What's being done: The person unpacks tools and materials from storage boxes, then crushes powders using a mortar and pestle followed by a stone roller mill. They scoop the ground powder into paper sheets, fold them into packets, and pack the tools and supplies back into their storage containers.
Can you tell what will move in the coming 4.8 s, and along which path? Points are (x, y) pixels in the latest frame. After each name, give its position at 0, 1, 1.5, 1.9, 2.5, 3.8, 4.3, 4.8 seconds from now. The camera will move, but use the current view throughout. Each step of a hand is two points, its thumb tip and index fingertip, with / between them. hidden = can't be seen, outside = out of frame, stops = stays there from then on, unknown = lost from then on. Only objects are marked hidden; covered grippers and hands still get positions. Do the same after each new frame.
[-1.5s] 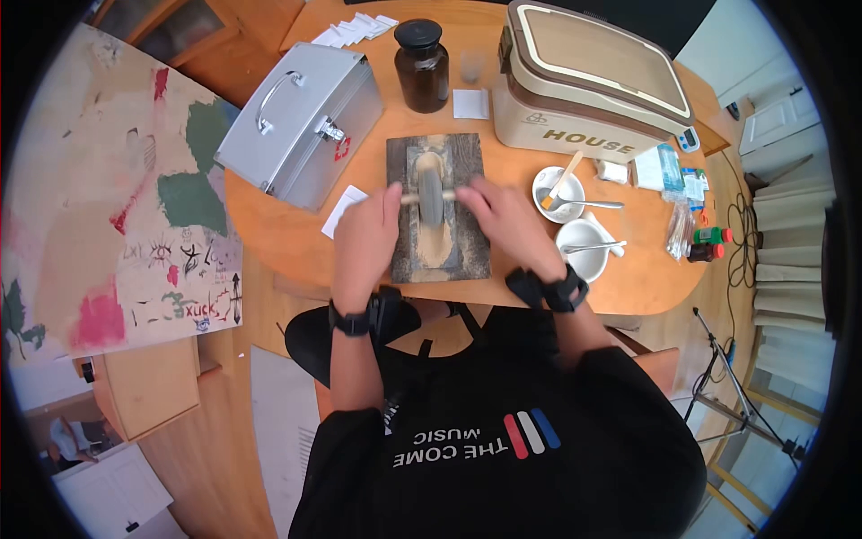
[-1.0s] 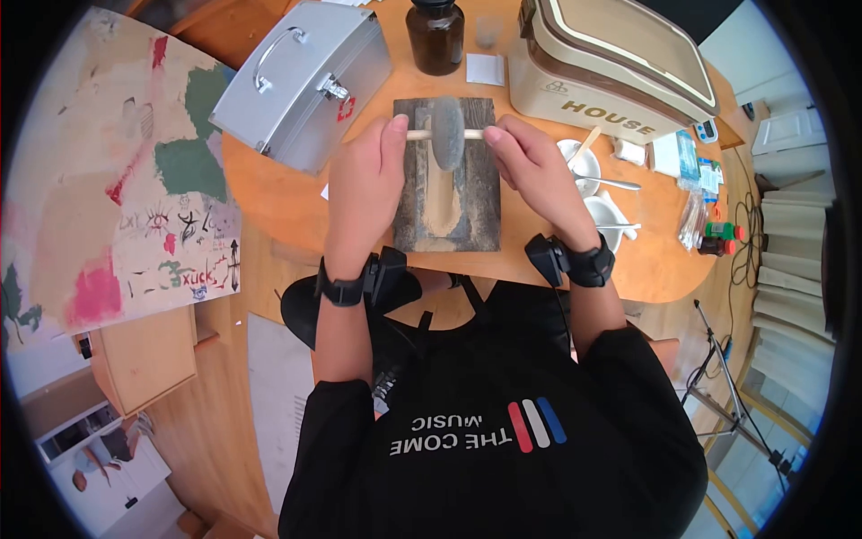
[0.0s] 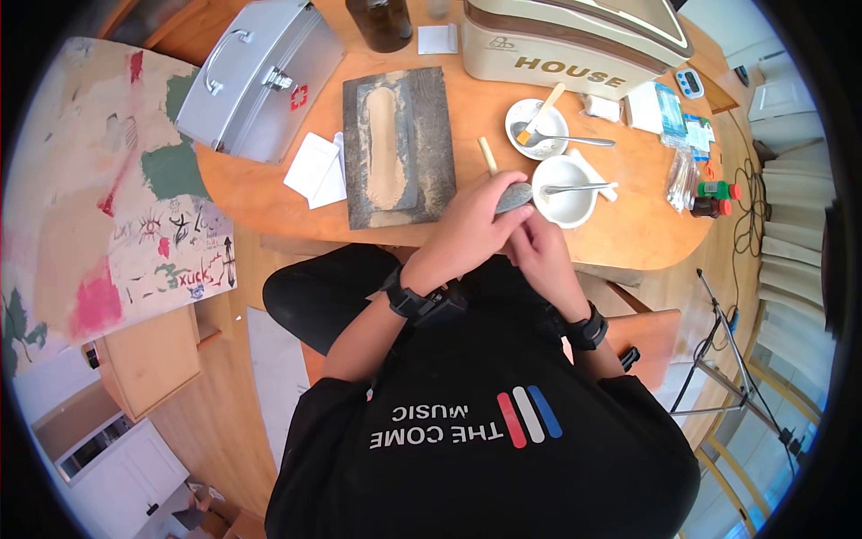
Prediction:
stone roller wheel with wooden axle: (513, 198) (510, 180) (476, 182) stops
thin metal spatula: (579, 187) (600, 194) (444, 215) (414, 206) hidden (380, 174) (402, 178) (369, 137)
left hand: (531, 215)/(523, 176) (507, 198)/(501, 160) unknown
right hand: (509, 226)/(509, 226) (595, 188)/(597, 184) (475, 215)/(480, 212) (437, 203)/(438, 201) (416, 203)/(410, 197) (408, 180)/(402, 174) (435, 172)/(425, 168) (401, 147)/(395, 144)

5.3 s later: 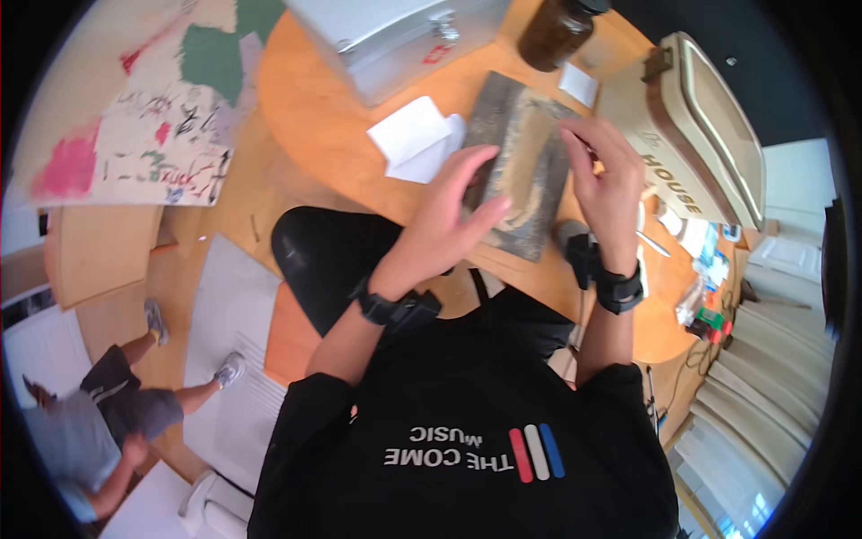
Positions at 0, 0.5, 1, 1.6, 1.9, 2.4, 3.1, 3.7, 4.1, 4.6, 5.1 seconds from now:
thin metal spatula: (554, 120) (552, 146) (549, 183) hidden hidden hidden (553, 134) (557, 180) (562, 232) (561, 211) (540, 207)
left hand: (504, 198)/(496, 151) (489, 157)/(497, 134) (484, 139)/(500, 135) (488, 107)/(506, 123) (492, 115)/(508, 125) (492, 114)/(506, 122) (498, 116)/(507, 124) stops
right hand: (571, 142)/(569, 134) (569, 171)/(567, 163) (563, 200)/(563, 193) (546, 181)/(546, 176) (556, 162)/(554, 157) (556, 145)/(556, 138) (570, 145)/(567, 139) (586, 187)/(571, 188) (584, 241)/(576, 231) (581, 222)/(573, 212) (579, 242)/(568, 226)

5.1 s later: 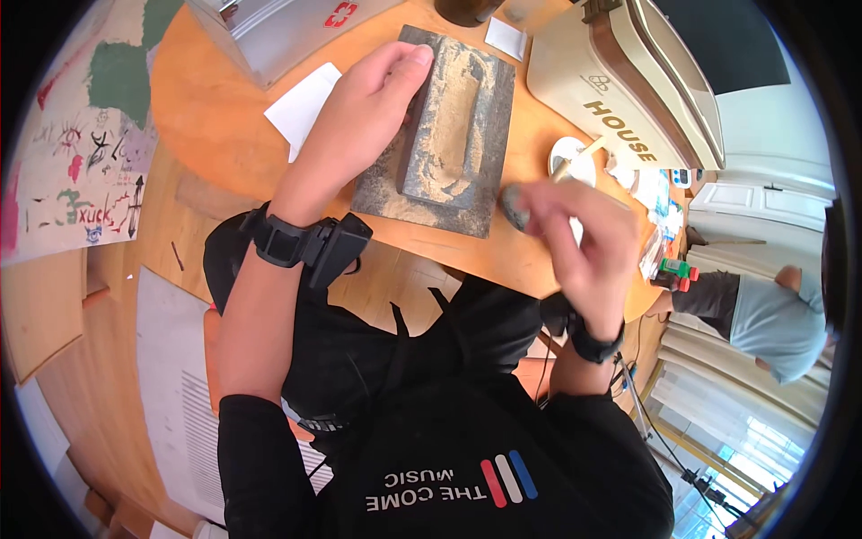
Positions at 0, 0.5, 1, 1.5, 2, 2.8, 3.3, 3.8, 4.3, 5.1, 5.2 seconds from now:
thin metal spatula: (484, 165) (453, 160) (483, 231) (485, 176) (495, 164) (478, 96) (499, 68) (460, 124) (467, 80) (473, 90) (457, 112)
left hand: (423, 54)/(430, 68) (428, 52)/(429, 54) (406, 37)/(416, 51) (416, 41)/(427, 56) (424, 36)/(434, 52) (401, 8)/(433, 16) (390, 4)/(433, 12) (396, 5)/(434, 13) (393, 4)/(434, 14) (414, 13)/(445, 28) (417, 13)/(450, 29)
right hand: (542, 201)/(525, 182) (499, 228)/(486, 196) (515, 255)/(503, 245) (513, 212)/(503, 197) (520, 173)/(511, 167) (513, 106)/(501, 98) (544, 94)/(528, 78) (498, 137)/(480, 121) (488, 111)/(489, 95) (487, 115)/(489, 98) (476, 124)/(477, 108)

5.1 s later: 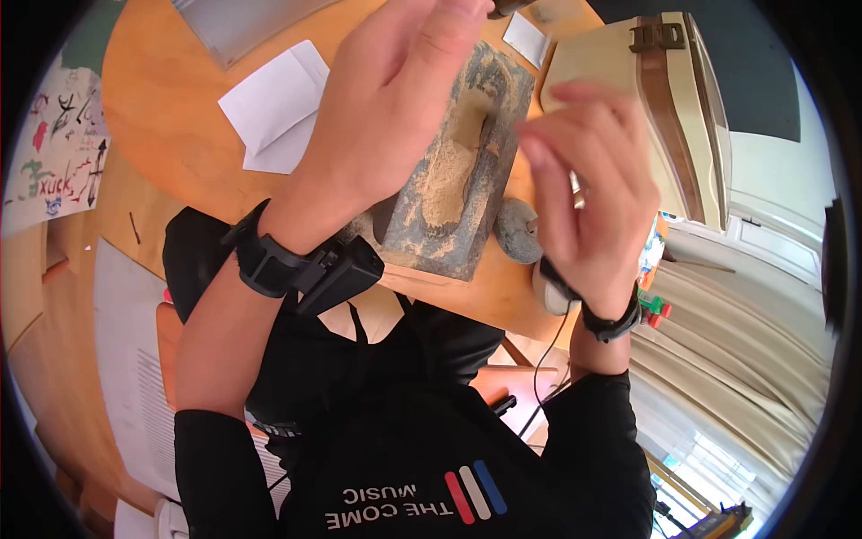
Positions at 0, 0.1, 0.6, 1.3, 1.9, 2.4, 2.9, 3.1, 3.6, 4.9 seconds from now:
thin metal spatula: (502, 123) (475, 149) (491, 154) (567, 109) (511, 94) (473, 116) (448, 134) (467, 178) (480, 175) (517, 221)
left hand: outside/(481, 25) outside/(488, 28) outside/(455, 44) outside/(473, 23) outside/(464, 0) outside/(467, 4) outside/(464, 4) stops
right hand: (512, 158)/(525, 143) (495, 168)/(505, 153) (488, 191)/(492, 174) (578, 134)/(576, 124) (551, 114)/(544, 95) (517, 184)/(504, 157) (497, 207)/(466, 180) (500, 229)/(471, 209) (505, 227)/(486, 204) (520, 270)/(527, 244)

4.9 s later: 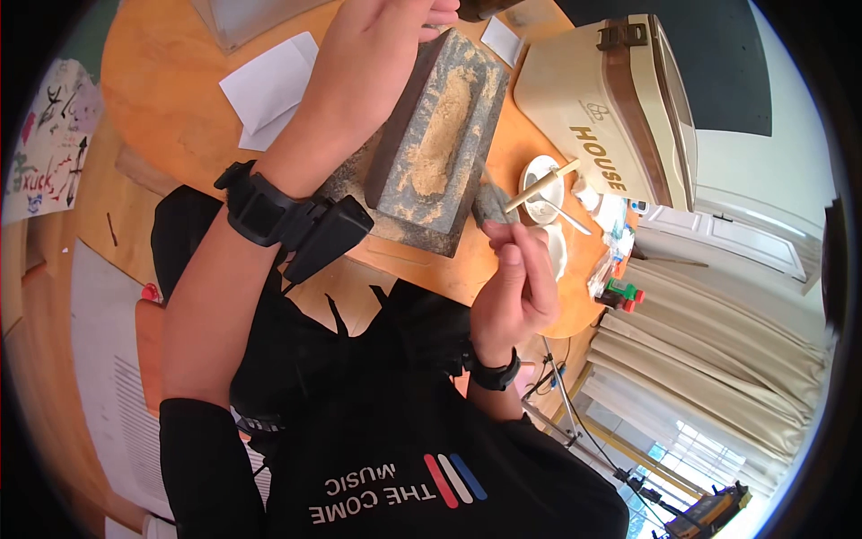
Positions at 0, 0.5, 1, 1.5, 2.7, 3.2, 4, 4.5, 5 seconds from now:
stone roller wheel with wooden axle: (494, 210) (494, 210) (494, 210) (494, 210) hidden (429, 135) (450, 97) (472, 81) (465, 83)
thin metal spatula: (496, 195) (443, 206) (534, 238) (579, 256) (543, 220) (566, 211) stops
left hand: outside outside outside (517, 13)/(506, 25) (540, 231)/(540, 201) (534, 166)/(504, 95) (423, 65)/(405, 75) (434, 46)/(413, 57) (495, 112)/(511, 73)
right hand: (500, 240)/(506, 214) (503, 242)/(488, 221) (501, 199)/(484, 171) (602, 275)/(606, 272) (577, 255)/(584, 254) (527, 210)/(521, 202) (511, 142)/(502, 145) (512, 124)/(508, 127) (508, 132)/(510, 129)

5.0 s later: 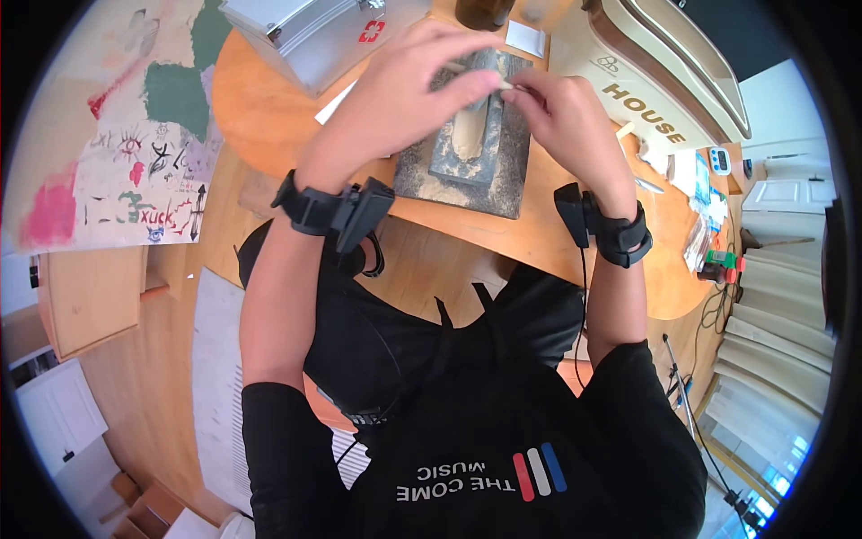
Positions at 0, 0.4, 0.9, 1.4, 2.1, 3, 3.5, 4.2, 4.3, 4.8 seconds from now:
stone roller wheel with wooden axle: (478, 74) (473, 85) (454, 93) (452, 91) (467, 96) (463, 118) (483, 74) (473, 109) (489, 70) (483, 85)
left hand: (475, 78)/(482, 51) (499, 99)/(505, 62) (489, 100)/(503, 58) (486, 101)/(502, 59) (451, 72)/(455, 66) (423, 97)/(414, 105) (430, 75)/(418, 86) (425, 89)/(404, 106) (433, 67)/(414, 84) (388, 89)/(383, 93)
right hand: (509, 94)/(515, 94) (759, 309)/(732, 263) (713, 498)/(708, 500) (718, 386)/(730, 386) (520, 101)/(519, 94) (512, 108)/(515, 109) (513, 88)/(511, 93) (508, 108)/(511, 123) (511, 79)/(516, 97) (486, 98)/(495, 107)

